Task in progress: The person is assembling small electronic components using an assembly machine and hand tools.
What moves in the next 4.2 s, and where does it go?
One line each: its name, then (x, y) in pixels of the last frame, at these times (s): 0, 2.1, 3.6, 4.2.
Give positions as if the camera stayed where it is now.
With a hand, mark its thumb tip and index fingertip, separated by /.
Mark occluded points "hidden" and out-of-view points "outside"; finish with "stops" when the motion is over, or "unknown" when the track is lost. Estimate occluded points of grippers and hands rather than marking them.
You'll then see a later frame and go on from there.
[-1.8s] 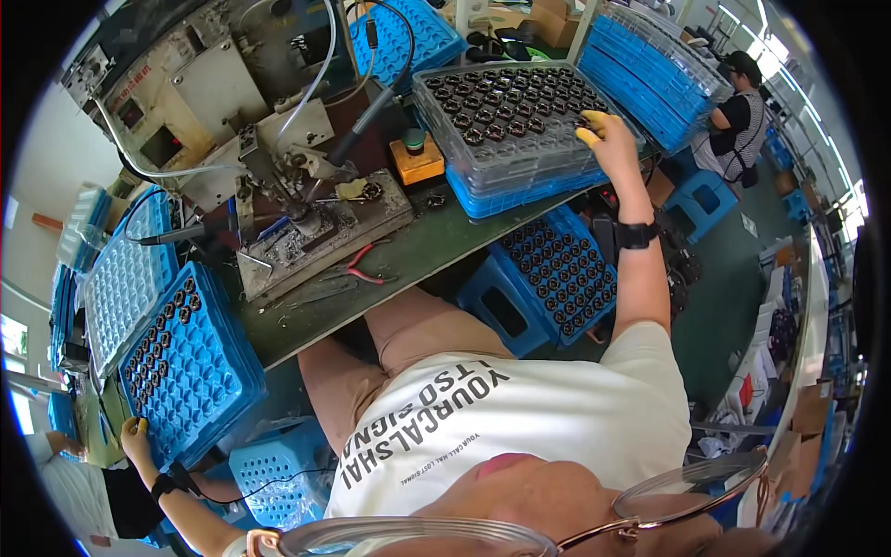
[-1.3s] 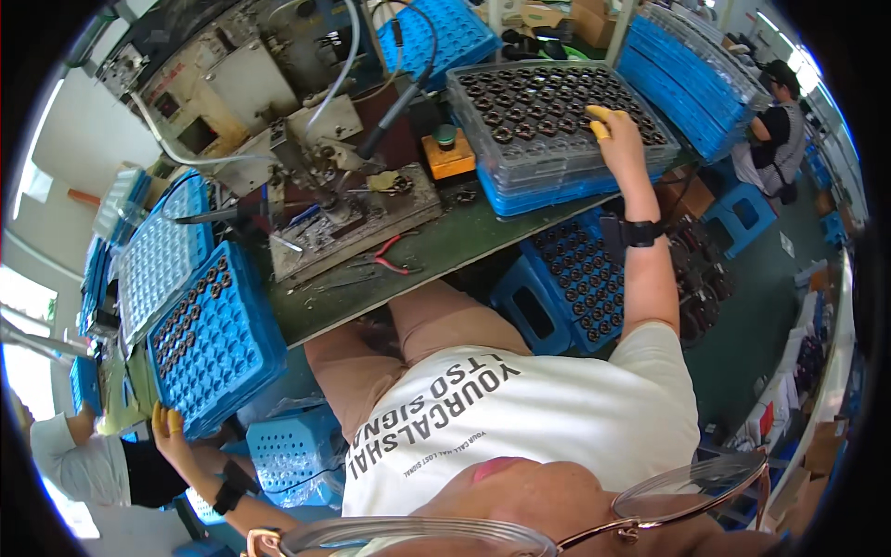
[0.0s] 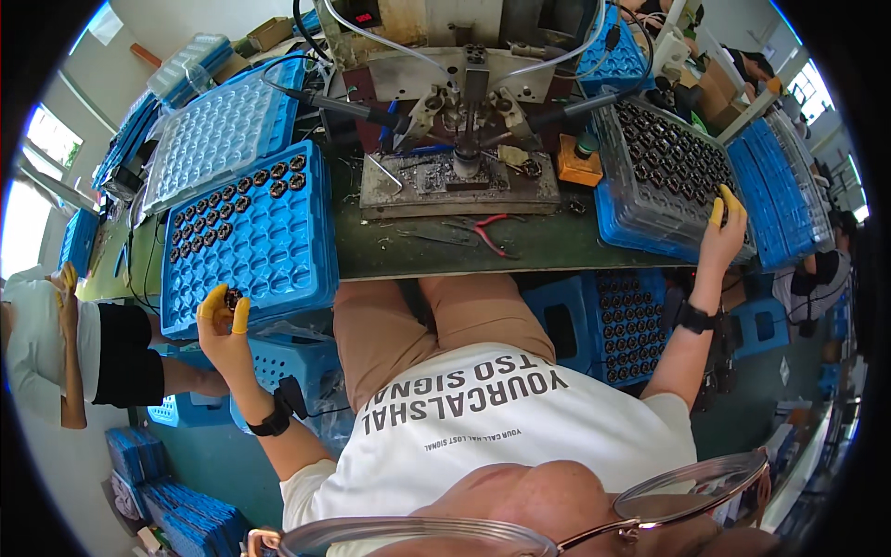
round black coil component: (232, 298) (470, 152) stops
round black coil component: (468, 153) (547, 220) (667, 200) hidden
round black coil component: (175, 253) (175, 253) (162, 252) (271, 228)
left hand: (244, 299)/(224, 286) (486, 168)/(466, 138) (165, 247)/(160, 240) (274, 243)/(260, 212)
right hand: (717, 199)/(721, 186) (530, 231)/(552, 207) (651, 199)/(665, 183) (654, 186)/(648, 177)

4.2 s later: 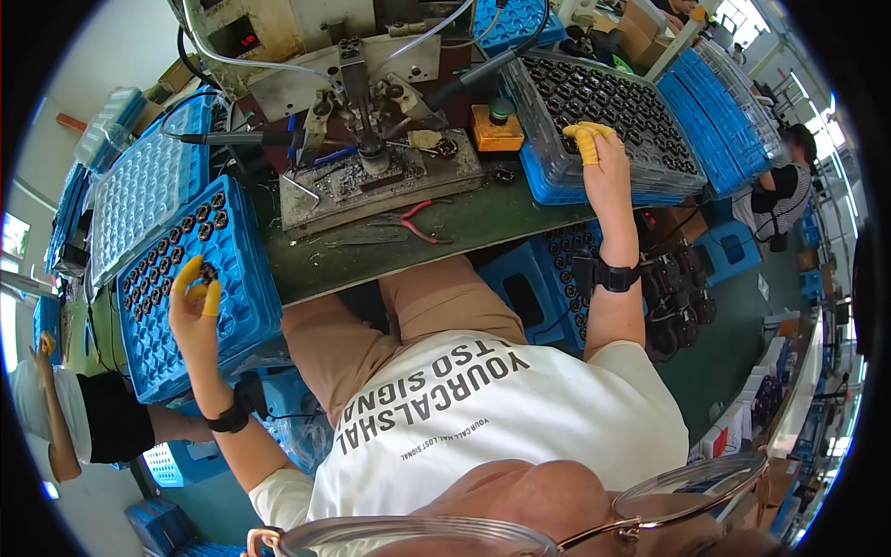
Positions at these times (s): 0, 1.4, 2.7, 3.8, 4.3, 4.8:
round black coil component: (372, 148) (372, 148) (465, 204) (480, 198) (494, 125) (523, 135)
round black coil component: (207, 273) (237, 264) (364, 150) (366, 150) (378, 149) (378, 149)
left hand: (214, 286)/(195, 260) (248, 275)/(231, 256) (374, 165)/(354, 138) (385, 152)/(368, 133) (254, 266)/(229, 232) (149, 311)/(138, 301)
right hand: (582, 135)/(574, 127) (443, 225)/(439, 207) (458, 218)/(473, 189) (469, 207)/(485, 181) (485, 125)/(501, 105) (511, 133)/(526, 108)

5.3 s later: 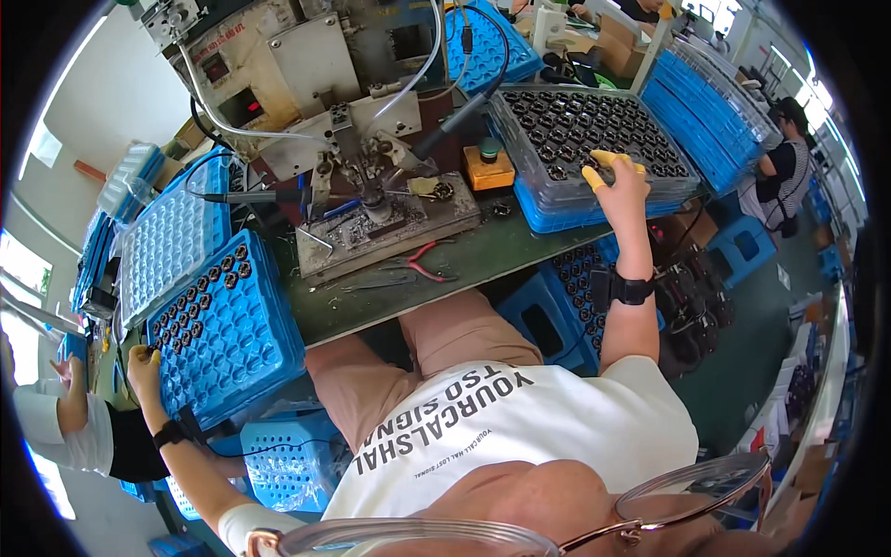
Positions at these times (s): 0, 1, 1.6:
round black coil component: (152, 352) (281, 314) (283, 316)
left hand: (154, 355)/(145, 350) (297, 319)/(279, 298) (299, 322)/(280, 300)
right hand: (585, 169)/(595, 156) (452, 236)/(447, 223) (451, 238)/(445, 222)

